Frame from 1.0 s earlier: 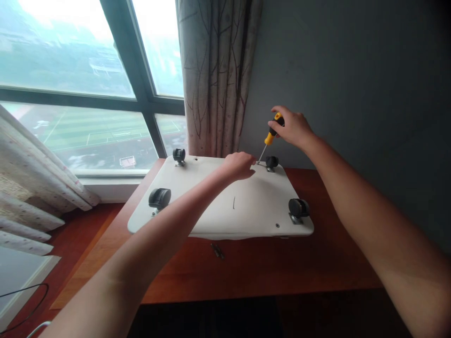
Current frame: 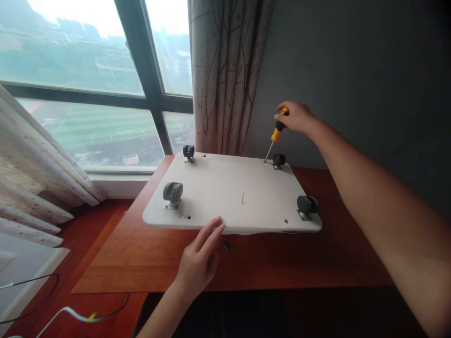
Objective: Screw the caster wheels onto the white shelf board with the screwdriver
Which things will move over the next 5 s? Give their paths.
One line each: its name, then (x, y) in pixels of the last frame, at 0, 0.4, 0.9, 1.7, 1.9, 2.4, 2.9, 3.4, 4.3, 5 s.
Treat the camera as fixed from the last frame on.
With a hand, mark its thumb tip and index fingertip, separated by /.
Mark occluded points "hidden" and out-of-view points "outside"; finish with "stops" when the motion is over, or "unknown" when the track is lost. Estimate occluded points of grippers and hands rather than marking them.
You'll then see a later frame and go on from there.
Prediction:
right hand: (274, 118)/(275, 113) (277, 118)/(279, 117) (277, 117)/(282, 116) (276, 123)/(281, 116) (278, 124)/(279, 116) (281, 124)/(282, 116) (277, 124)/(284, 118) (279, 125)/(282, 115) (280, 126)/(285, 118) (278, 126)/(278, 116)

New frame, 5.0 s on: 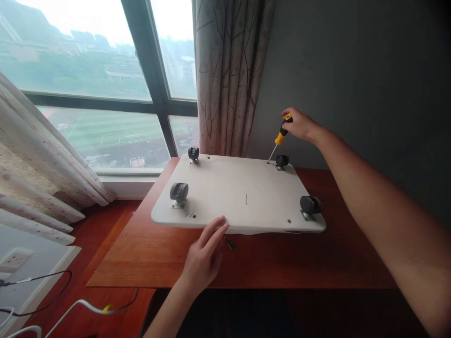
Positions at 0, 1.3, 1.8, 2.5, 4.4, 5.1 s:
yellow and black screwdriver: (281, 135) (281, 136) (280, 135) (281, 135) (299, 153) (307, 242)
left hand: (216, 244)/(229, 226) (216, 245)/(229, 227) (215, 245)/(229, 226) (216, 246)/(229, 226) (216, 246)/(229, 227) (232, 252)/(238, 246)
right hand: (280, 127)/(280, 117) (279, 124)/(281, 118) (277, 125)/(279, 115) (277, 127)/(278, 118) (303, 141)/(312, 122) (320, 236)/(325, 215)

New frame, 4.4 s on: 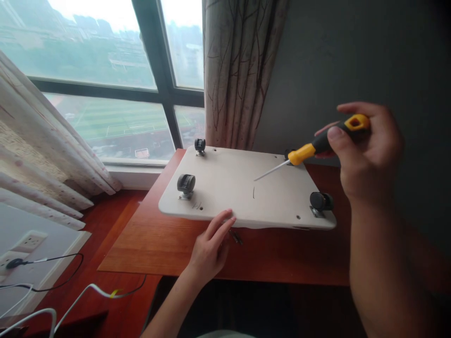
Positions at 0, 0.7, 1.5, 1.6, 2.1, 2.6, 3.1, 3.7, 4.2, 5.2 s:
yellow and black screwdriver: (317, 146) (319, 239) (325, 242) (319, 239) (285, 210) (268, 186) (228, 165) (207, 164) (197, 163) (184, 157)
small metal screw: hidden hidden (234, 228) (216, 219) (201, 207) (201, 207) (201, 206) (201, 208) (200, 207) (211, 209)
left hand: (222, 238)/(236, 220) (237, 245)/(243, 239) (229, 231)/(233, 229) (214, 223)/(217, 220) (198, 208)/(199, 204) (198, 207)/(200, 205) (199, 209)/(200, 206) (199, 209)/(199, 206) (199, 211)/(200, 203) (194, 153)/(167, 116)
right hand: (324, 132)/(335, 110) (334, 234)/(340, 213) (339, 235)/(358, 208) (335, 231)/(352, 204) (295, 204)/(313, 171) (274, 177)/(292, 138) (230, 157)/(235, 114) (192, 159)/(193, 126) (180, 154)/(183, 134) (276, 229)/(271, 213)

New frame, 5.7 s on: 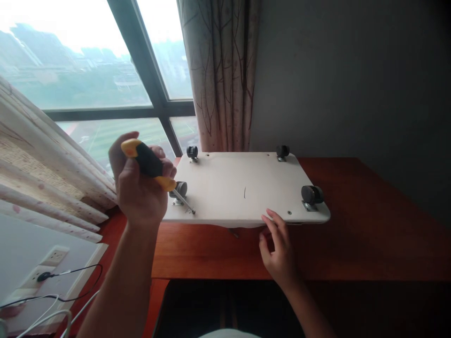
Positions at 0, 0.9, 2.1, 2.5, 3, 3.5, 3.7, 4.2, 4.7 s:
yellow and black screwdriver: (155, 171) (172, 173) (167, 176) (175, 177) (173, 168) (168, 170) (163, 170) (171, 169) (176, 165)
left hand: (136, 154)/(141, 138) (150, 146)/(172, 146) (157, 167)/(166, 156) (149, 165)/(172, 155) (145, 149)/(176, 146) (137, 148)/(169, 147) (143, 152)/(161, 152) (146, 151)/(167, 147) (162, 149)/(172, 143)

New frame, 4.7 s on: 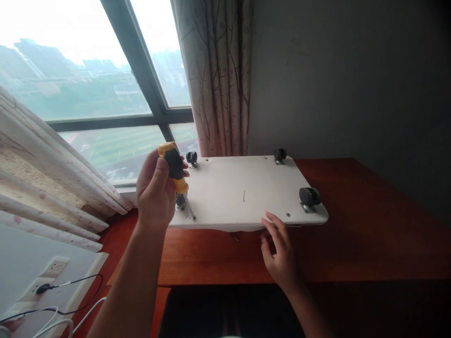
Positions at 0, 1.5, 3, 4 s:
yellow and black screwdriver: (176, 172) (174, 177) (166, 184) (166, 182)
left hand: (163, 158)/(171, 151) (157, 164)/(171, 157) (157, 178)/(157, 167) (157, 175)/(166, 164)

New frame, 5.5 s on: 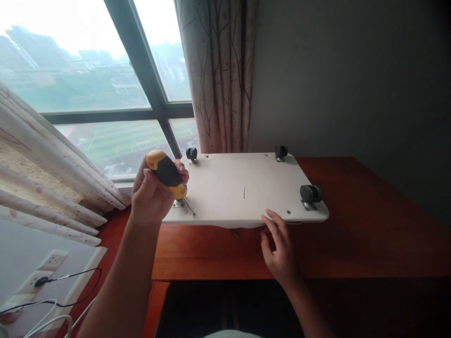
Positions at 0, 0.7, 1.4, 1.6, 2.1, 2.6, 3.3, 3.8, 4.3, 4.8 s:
yellow and black screwdriver: (170, 177) (167, 175) (156, 175) (153, 176) (160, 151) (165, 138) (185, 122) (191, 118) stops
small metal screw: (235, 233) (235, 233) (231, 238) (222, 249) (215, 166) (207, 155) stops
left hand: (148, 170)/(163, 158) (145, 166)/(163, 158) (142, 167)/(154, 158) (141, 171)/(154, 161) (158, 139)/(159, 134) (169, 128)/(165, 125) (190, 113)/(183, 110) (196, 110)/(187, 109) stops
right hand: (267, 235)/(261, 218) (268, 239)/(261, 223) (240, 240)/(235, 241) (233, 248)/(227, 250) (217, 163)/(213, 163) (207, 152)/(204, 152) (251, 214)/(244, 202) (237, 241)/(232, 218) (242, 237)/(242, 213) (244, 234)/(241, 220)

